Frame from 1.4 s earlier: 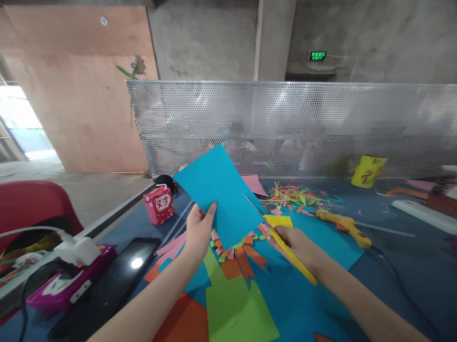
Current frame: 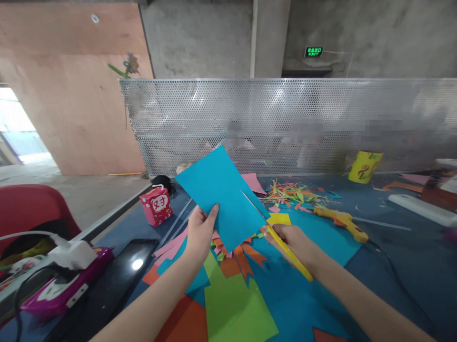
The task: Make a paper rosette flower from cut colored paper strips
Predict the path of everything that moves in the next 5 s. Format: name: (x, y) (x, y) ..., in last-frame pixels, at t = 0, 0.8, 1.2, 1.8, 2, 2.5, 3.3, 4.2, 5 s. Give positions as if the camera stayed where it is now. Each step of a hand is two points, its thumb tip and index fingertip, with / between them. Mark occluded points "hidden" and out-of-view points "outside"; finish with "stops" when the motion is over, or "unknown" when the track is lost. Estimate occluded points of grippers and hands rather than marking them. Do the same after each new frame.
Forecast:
blue paper sheet: (221, 197) (228, 200) (232, 201) (234, 202) (236, 203) (237, 204) (239, 205) (240, 208) (244, 212)
yellow-handled scissors: (273, 233) (275, 235) (279, 236) (281, 237) (281, 237) (282, 236) (284, 235) (282, 232) (282, 229)
left hand: (220, 204)/(218, 199) (223, 206)/(222, 200) (226, 207)/(225, 203) (229, 208)/(226, 200) (229, 209)/(227, 200) (233, 210)/(231, 203) (235, 212)/(233, 204) (237, 214)/(235, 203) (243, 217)/(239, 208)
right hand: (262, 234)/(273, 245) (263, 236)/(275, 245) (261, 243)/(270, 242) (262, 240)/(266, 239) (261, 238)/(268, 240) (264, 240)/(268, 239) (267, 240)/(271, 241) (265, 238)/(276, 242) (271, 235)/(272, 238)

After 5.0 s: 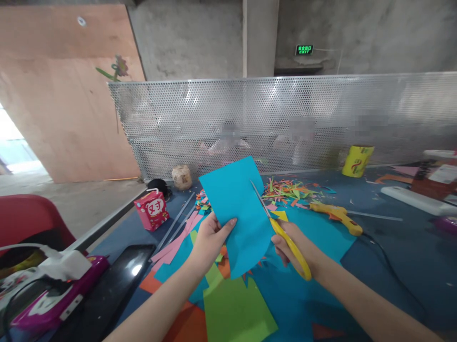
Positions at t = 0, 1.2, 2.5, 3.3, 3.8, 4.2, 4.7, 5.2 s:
blue paper sheet: (239, 213) (248, 223) (261, 238) (194, 234) (178, 253) stops
yellow-handled scissors: (277, 227) (280, 223) (286, 217) (292, 210) (305, 203) (316, 198) (309, 197) (283, 215)
blue paper strip: hidden hidden hidden (275, 210) (275, 210) (275, 202) (264, 196) (245, 206)
left hand: (238, 218)/(234, 209) (244, 223)/(241, 217) (252, 235)/(252, 225) (199, 221)/(194, 222) (218, 228)/(217, 212) (281, 217)/(270, 208) (265, 197)/(263, 200) (242, 205)/(235, 208)
right hand: (266, 234)/(268, 237) (273, 231)/(274, 238) (284, 223)/(285, 234) (277, 210)/(287, 218) unknown

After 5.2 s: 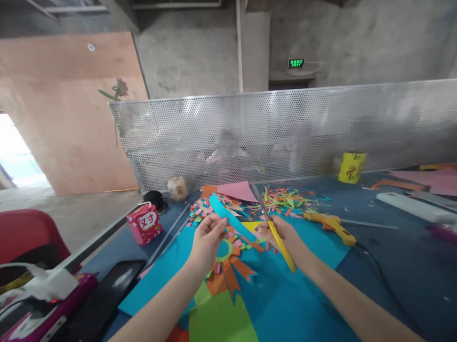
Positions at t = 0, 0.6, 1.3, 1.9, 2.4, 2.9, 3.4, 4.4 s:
yellow-handled scissors: (272, 227) (270, 234) (307, 205) (283, 227) (268, 245) (267, 248) stops
blue paper strip: (231, 219) (229, 222) (252, 232) (219, 219) (212, 212) (216, 214) stops
left hand: (229, 218)/(223, 221) (233, 226)/(225, 231) (231, 255)/(232, 248) (221, 219)/(220, 224) (214, 215)/(213, 218) (219, 218)/(218, 222) stops
right hand: (256, 230)/(263, 229) (252, 240)/(262, 236) (280, 210)/(289, 209) (265, 225)/(272, 223) (253, 250)/(260, 252) (251, 253)/(255, 254) (251, 254)/(256, 255) (252, 253)/(262, 261)

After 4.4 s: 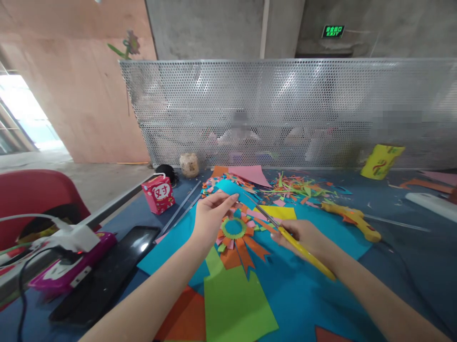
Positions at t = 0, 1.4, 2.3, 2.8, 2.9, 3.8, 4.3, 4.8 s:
blue paper strip: (236, 192) (236, 192) (240, 194) stops
left hand: (239, 195)/(236, 201) (242, 197)/(239, 203) (250, 202)/(245, 210) (249, 200)/(246, 210) (251, 203)/(248, 212) (249, 203)/(247, 212) (249, 203)/(247, 213) (244, 198)/(244, 208)
right hand: (269, 235)/(278, 244) (268, 236)/(273, 243) (269, 236)/(267, 235) (269, 235)/(273, 241) (269, 234)/(273, 240) (269, 235)/(279, 242) (269, 235)/(278, 243) (269, 234)/(284, 247)

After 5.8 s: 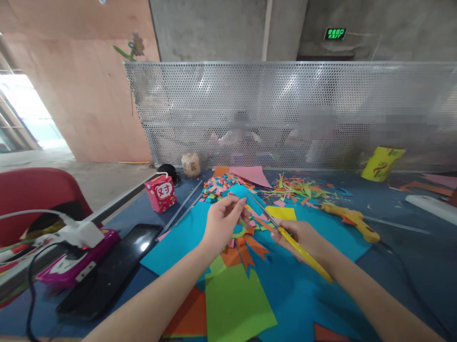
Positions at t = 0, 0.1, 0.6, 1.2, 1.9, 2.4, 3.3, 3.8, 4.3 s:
blue paper strip: (243, 193) (242, 192) (246, 195) (244, 194) (245, 195) (239, 193) (223, 183) (234, 191) (236, 192)
left hand: (248, 199)/(246, 211) (248, 199)/(246, 211) (253, 203)/(252, 216) (251, 203)/(250, 215) (253, 205)/(253, 218) (240, 194)/(236, 197) (241, 198)/(236, 204) (243, 198)/(236, 204) (235, 193)/(234, 204)
right hand: (270, 233)/(281, 244) (270, 233)/(284, 244) (270, 234)/(272, 238) (270, 234)/(273, 240) (270, 233)/(271, 238) (268, 237)/(286, 246) (269, 237)/(275, 244) (270, 237)/(277, 244) (269, 236)/(282, 247)

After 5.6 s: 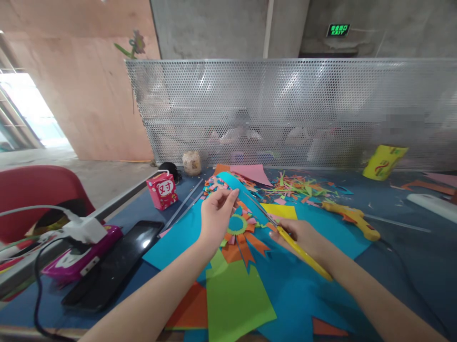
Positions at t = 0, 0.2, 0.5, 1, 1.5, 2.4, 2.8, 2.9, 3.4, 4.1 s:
left hand: (238, 190)/(237, 202) (239, 190)/(238, 201) (240, 191)/(238, 202) (241, 192)/(240, 204) (242, 193)/(242, 203) (244, 195)/(243, 206) (246, 196)/(244, 209) (247, 197)/(245, 209) (247, 197)/(245, 209) (251, 199)/(247, 211)
right hand: (268, 235)/(267, 233) (268, 235)/(270, 239) (268, 235)/(265, 232) (268, 235)/(271, 239) (268, 233)/(276, 242) (263, 241)/(275, 238) (262, 246)/(257, 224) (262, 244)/(255, 220) (261, 240)/(267, 235) (258, 235)/(265, 235)

